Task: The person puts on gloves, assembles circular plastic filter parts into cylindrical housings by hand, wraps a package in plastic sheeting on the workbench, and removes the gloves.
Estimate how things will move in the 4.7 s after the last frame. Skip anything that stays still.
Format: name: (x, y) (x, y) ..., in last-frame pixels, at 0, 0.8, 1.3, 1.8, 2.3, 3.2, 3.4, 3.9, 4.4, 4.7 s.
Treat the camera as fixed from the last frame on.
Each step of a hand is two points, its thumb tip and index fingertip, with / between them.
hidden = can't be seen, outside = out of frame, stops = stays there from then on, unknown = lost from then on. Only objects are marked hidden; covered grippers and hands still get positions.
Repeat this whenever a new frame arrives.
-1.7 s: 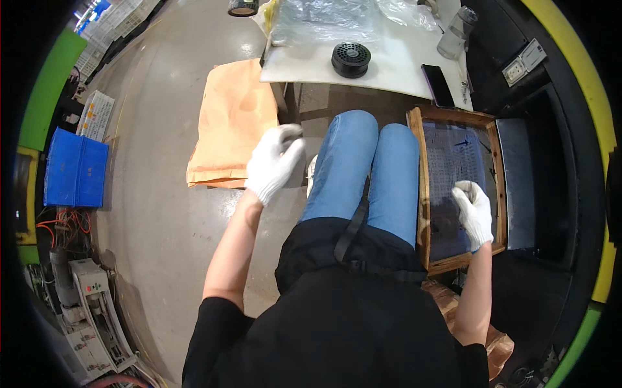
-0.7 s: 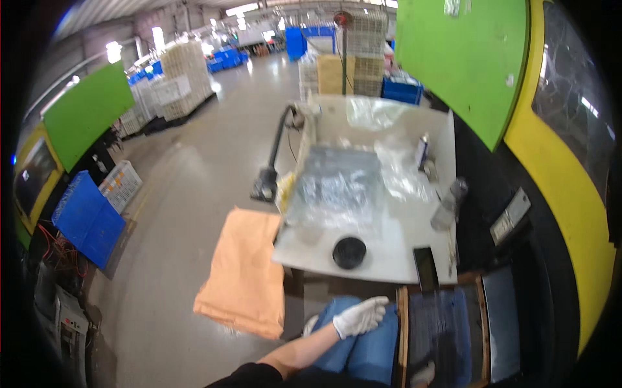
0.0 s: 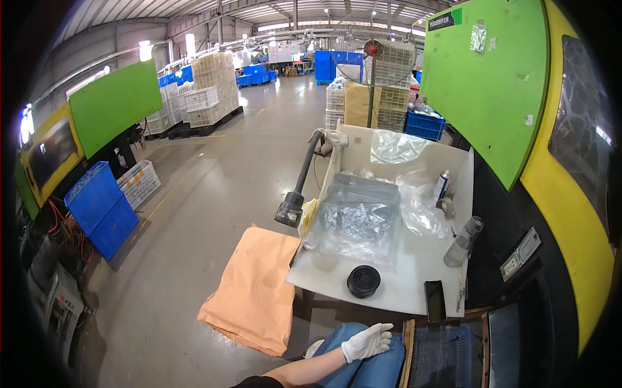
black perforated plastic disc: hidden hidden hidden (464, 367) (464, 367) (416, 379) (413, 377) (413, 379) (410, 366) (413, 353)
black perforated plastic disc: hidden hidden hidden hidden hidden hidden (461, 349) (461, 349) (461, 349) (431, 373)
slim metal utility knife: hidden hidden hidden hidden hidden (456, 365) (457, 364) (465, 370) (440, 377) (440, 373)
left hand: (379, 325)/(392, 326) (374, 325)/(383, 327) (379, 327)/(391, 330) (372, 326)/(384, 328) (378, 331)/(388, 332) (414, 366)/(419, 369) (413, 362)/(417, 366) (416, 367)/(415, 367) (418, 354)/(423, 356) (415, 340)/(418, 343)
right hand: outside/(420, 386) outside outside outside (409, 385)/(415, 377) (448, 360)/(446, 355) (448, 359)/(444, 352) (451, 366)/(443, 366) (427, 379)/(425, 381) (436, 376)/(442, 374)

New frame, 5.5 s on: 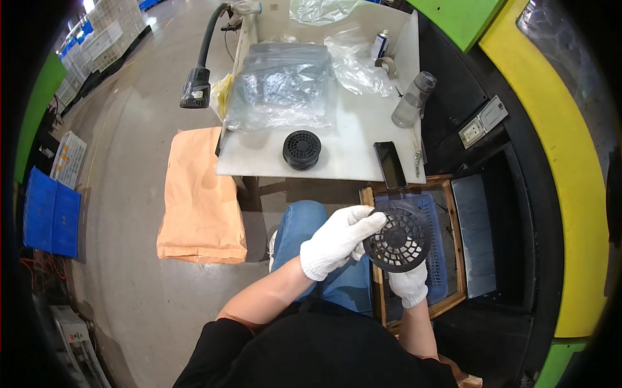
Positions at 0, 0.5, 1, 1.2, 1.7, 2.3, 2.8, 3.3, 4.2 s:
black perforated plastic disc: (397, 237) (402, 239) (398, 247) (395, 243) (351, 239) (324, 214) (348, 226) (341, 242) (311, 203)
left hand: (380, 214)/(384, 225) (390, 218)/(389, 232) (391, 226)/(390, 234) (388, 222)/(388, 228) (358, 212)/(362, 212) (326, 191)/(331, 193) (338, 197)/(349, 197) (331, 214)/(340, 229) (322, 175)/(314, 185)
right hand: (386, 257)/(389, 240) (386, 258)/(396, 239) (375, 266)/(380, 244) (394, 250)/(382, 240) (390, 238)/(392, 237) (390, 224)/(384, 220) (406, 218)/(386, 222) (365, 228)/(359, 235) (369, 223)/(366, 223)

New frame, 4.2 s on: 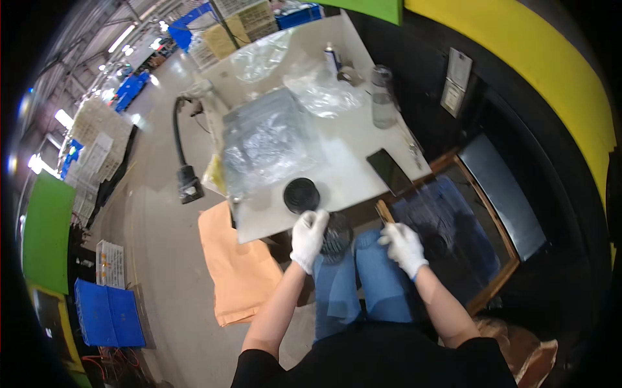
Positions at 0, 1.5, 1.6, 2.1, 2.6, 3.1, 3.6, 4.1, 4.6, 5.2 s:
black perforated plastic disc: (333, 236) (347, 279) (344, 281) hidden hidden hidden hidden hidden hidden hidden
black perforated plastic disc: (436, 243) (375, 240) (375, 242) (383, 234) (375, 258) (377, 266) (324, 231) (357, 225) (391, 279) (379, 262)
slim metal utility knife: hidden (406, 247) (404, 263) (400, 259) (396, 254) (391, 249) (385, 269) (395, 266) (406, 262) (394, 249)
left hand: (324, 213)/(322, 224) (353, 241)/(356, 251) (349, 244)/(353, 253) (348, 244)/(357, 251) (331, 237)/(352, 243) (357, 251)/(359, 252) (303, 227)/(310, 223) (314, 226)/(326, 221) (355, 259)/(369, 255) (350, 246)/(357, 233)
right hand: (389, 236)/(388, 235) (403, 251)/(394, 254) (390, 266)/(387, 261) (413, 249)/(409, 256) (384, 265)/(396, 276) (398, 229)/(391, 217) (393, 245)/(386, 236) (405, 229)/(386, 235) (380, 259)/(371, 268) (370, 244)/(369, 253)

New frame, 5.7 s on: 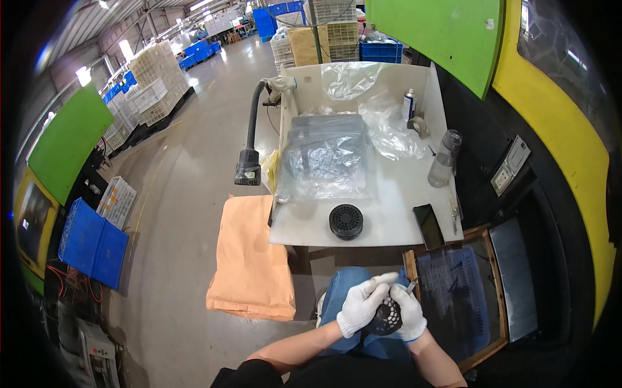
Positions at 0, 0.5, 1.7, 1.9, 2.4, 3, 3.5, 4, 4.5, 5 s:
stack of black plastic filter discs: (346, 221) (346, 221) (370, 280) (359, 294) (358, 306) (356, 308) (362, 307) stops
black perforated plastic disc: (384, 313) (338, 212) hidden hidden hidden hidden hidden hidden hidden hidden
slim metal utility knife: (411, 286) (384, 228) (398, 223) stops
left hand: (382, 285)/(391, 276) (342, 208)/(329, 196) (340, 268)/(367, 255) (322, 281)/(364, 266) unknown
right hand: (392, 285)/(381, 290) (392, 236)/(390, 227) (369, 295)/(399, 256) (384, 304)/(385, 277) (383, 313)/(383, 293) (367, 331)/(375, 311) (365, 334)/(372, 314) (361, 333)/(373, 310) (353, 345)/(366, 309) (360, 331)/(373, 305)

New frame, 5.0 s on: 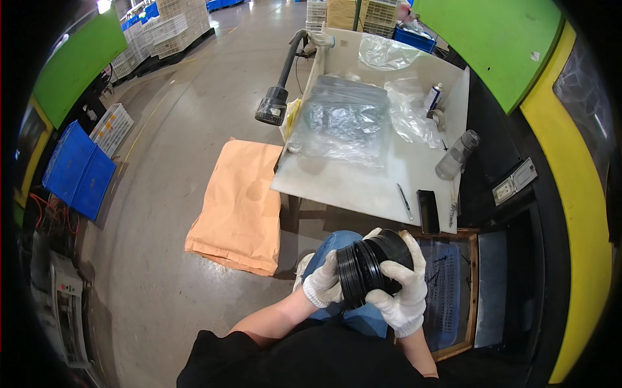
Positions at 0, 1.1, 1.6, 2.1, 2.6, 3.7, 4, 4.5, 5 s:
stack of black plastic filter discs: (371, 268) (371, 266) (370, 267) (357, 257) (331, 235) (320, 223) (308, 222) (330, 195) (360, 143)
black perforated plastic disc: hidden hidden hidden hidden (389, 210) (379, 207) stops
clear plastic bag of stacked parts: (343, 122) (343, 122) (343, 122) (343, 122) (343, 122) (343, 122) (345, 117) (344, 113) (346, 107)
left hand: (331, 249)/(376, 239) (331, 249)/(375, 246) (330, 251)/(373, 243) (325, 242)/(360, 227) (308, 218)/(338, 224) (323, 232)/(314, 217) (309, 228)/(303, 212) (331, 199)/(319, 186) (363, 137)/(357, 133)
right hand: (368, 291)/(388, 265) (356, 298)/(377, 270) (358, 294)/(376, 270) (384, 264)/(384, 247) (397, 207)/(406, 197) (343, 196)/(346, 182) (381, 135)/(382, 139) (382, 134)/(385, 121) (382, 129)/(387, 130)

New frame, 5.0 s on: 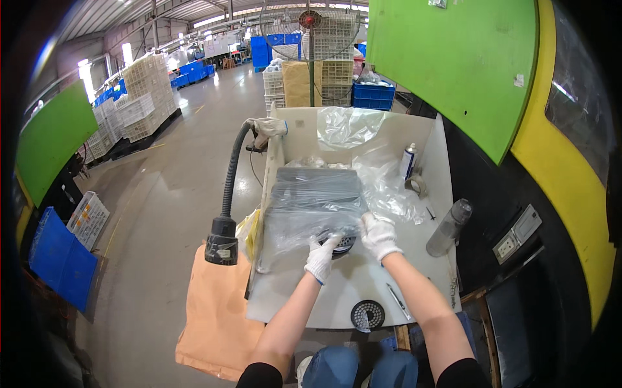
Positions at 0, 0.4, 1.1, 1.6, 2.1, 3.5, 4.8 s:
clear plastic bag of stacked parts: (313, 209) (314, 213) (314, 215) (313, 214) (313, 220) (330, 218) (328, 225)
left hand: (339, 237)/(332, 231) (352, 233)/(350, 233) (367, 234)/(358, 214) (354, 233)/(352, 221) (367, 248)/(358, 224) (287, 211)/(281, 211) (377, 251)/(372, 232)
right hand: (360, 222)/(365, 221) (361, 230)/(365, 226) (369, 240)/(375, 231) (370, 245)/(374, 246) (374, 251)/(378, 251) (380, 228)/(381, 224) (380, 254)/(384, 242)

